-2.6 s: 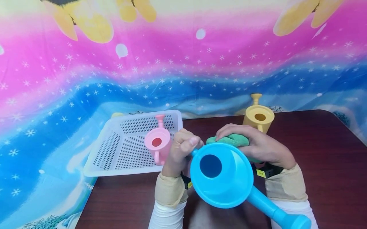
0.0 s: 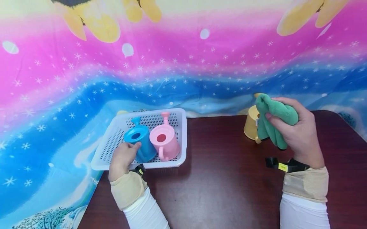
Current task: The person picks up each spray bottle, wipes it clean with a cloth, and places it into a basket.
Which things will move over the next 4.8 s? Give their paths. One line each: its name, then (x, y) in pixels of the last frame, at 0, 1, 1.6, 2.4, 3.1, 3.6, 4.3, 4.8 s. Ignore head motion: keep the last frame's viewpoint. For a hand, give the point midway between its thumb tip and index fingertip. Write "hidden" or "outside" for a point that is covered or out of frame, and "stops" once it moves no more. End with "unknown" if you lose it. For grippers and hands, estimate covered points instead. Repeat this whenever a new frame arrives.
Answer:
yellow watering can: (251, 124) (251, 124) (251, 124) (271, 112) (253, 105) (214, 107) (203, 106) (210, 108)
green cloth: (275, 120) (303, 111) (333, 109) (334, 110) (329, 110) (299, 109) (272, 110) (262, 110)
left hand: (139, 150) (190, 124) (261, 131) (262, 126) (228, 118) (193, 118) (179, 117) (185, 118)
right hand: (274, 108) (308, 99) (342, 96) (343, 97) (338, 96) (308, 97) (275, 99) (264, 98)

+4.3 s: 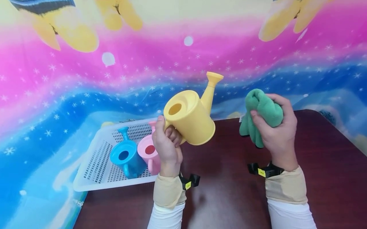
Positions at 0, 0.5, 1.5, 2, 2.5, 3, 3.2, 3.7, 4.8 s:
yellow watering can: (190, 118) (197, 120) (206, 122) (206, 122) (205, 121) (201, 119) (200, 119) (199, 120) (196, 118)
green cloth: (261, 114) (251, 115) (253, 115) (249, 116) (246, 119) (240, 124) (238, 126) (237, 127) (232, 126)
left hand: (167, 127) (173, 128) (183, 132) (182, 132) (181, 132) (178, 132) stops
right hand: (262, 104) (252, 103) (253, 102) (248, 104) (243, 106) (234, 112) (232, 115) (230, 120) (226, 124)

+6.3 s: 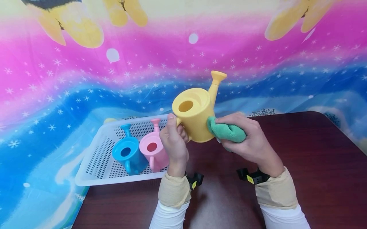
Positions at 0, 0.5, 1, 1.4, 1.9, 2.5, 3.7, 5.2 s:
yellow watering can: (194, 114) (188, 112) (187, 111) (191, 112) (194, 114) (193, 114) (182, 108) (193, 111)
green cloth: (227, 131) (227, 130) (228, 130) (227, 129) (226, 128) (218, 133) (209, 138) (210, 133)
left hand: (177, 126) (169, 127) (168, 128) (174, 126) (180, 127) (181, 127) (172, 127) (187, 125)
right hand: (221, 132) (222, 130) (222, 129) (221, 127) (220, 126) (211, 133) (204, 140) (205, 131)

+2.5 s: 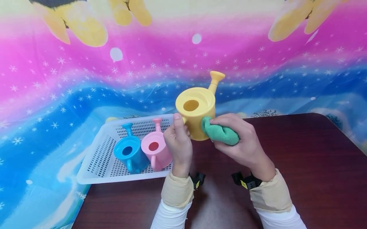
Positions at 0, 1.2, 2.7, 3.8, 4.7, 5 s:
yellow watering can: (196, 113) (185, 108) (196, 111) (185, 106) (195, 117) (197, 117)
green cloth: (220, 133) (211, 138) (212, 133) (204, 139) (231, 124) (234, 121)
left hand: (183, 126) (174, 127) (190, 125) (175, 127) stops
right hand: (214, 133) (206, 140) (207, 131) (200, 139) (225, 122) (229, 117)

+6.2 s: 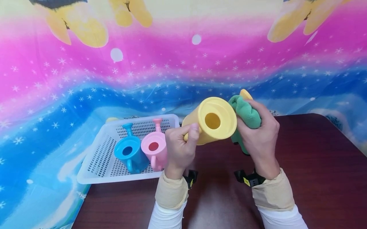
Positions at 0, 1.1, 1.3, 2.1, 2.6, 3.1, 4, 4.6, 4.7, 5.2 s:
yellow watering can: (211, 121) (197, 121) (196, 127) (197, 134) (191, 125) (192, 121) (194, 127) (190, 121) (191, 120) (180, 113)
green cloth: (245, 116) (237, 132) (238, 135) (242, 133) (246, 126) (247, 123) (259, 119) (246, 122) (238, 123) (220, 131)
left hand: (195, 136) (173, 132) (171, 130) (171, 128) (166, 128) (168, 130) (169, 132) (166, 128) (166, 128) (158, 128)
right hand: (240, 108) (226, 123) (226, 126) (241, 120) (246, 113) (248, 111) (255, 111) (242, 118) (233, 121) (214, 131)

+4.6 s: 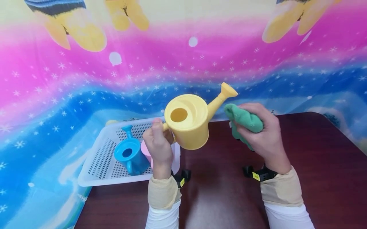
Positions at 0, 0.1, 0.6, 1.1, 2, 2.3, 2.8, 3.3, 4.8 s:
yellow watering can: (188, 122) (189, 120) (178, 114) (171, 111) (180, 113) (178, 113) (184, 117) (172, 112) (177, 114)
green cloth: (243, 122) (235, 122) (218, 130) (206, 140) (215, 131) (221, 125) (229, 123) (212, 131) (222, 129)
left hand: (165, 129) (165, 129) (156, 129) (146, 129) (160, 130) (154, 129) (159, 130) (157, 131) (160, 127)
right hand: (238, 117) (230, 121) (212, 131) (201, 141) (209, 130) (216, 124) (223, 118) (206, 129) (215, 127)

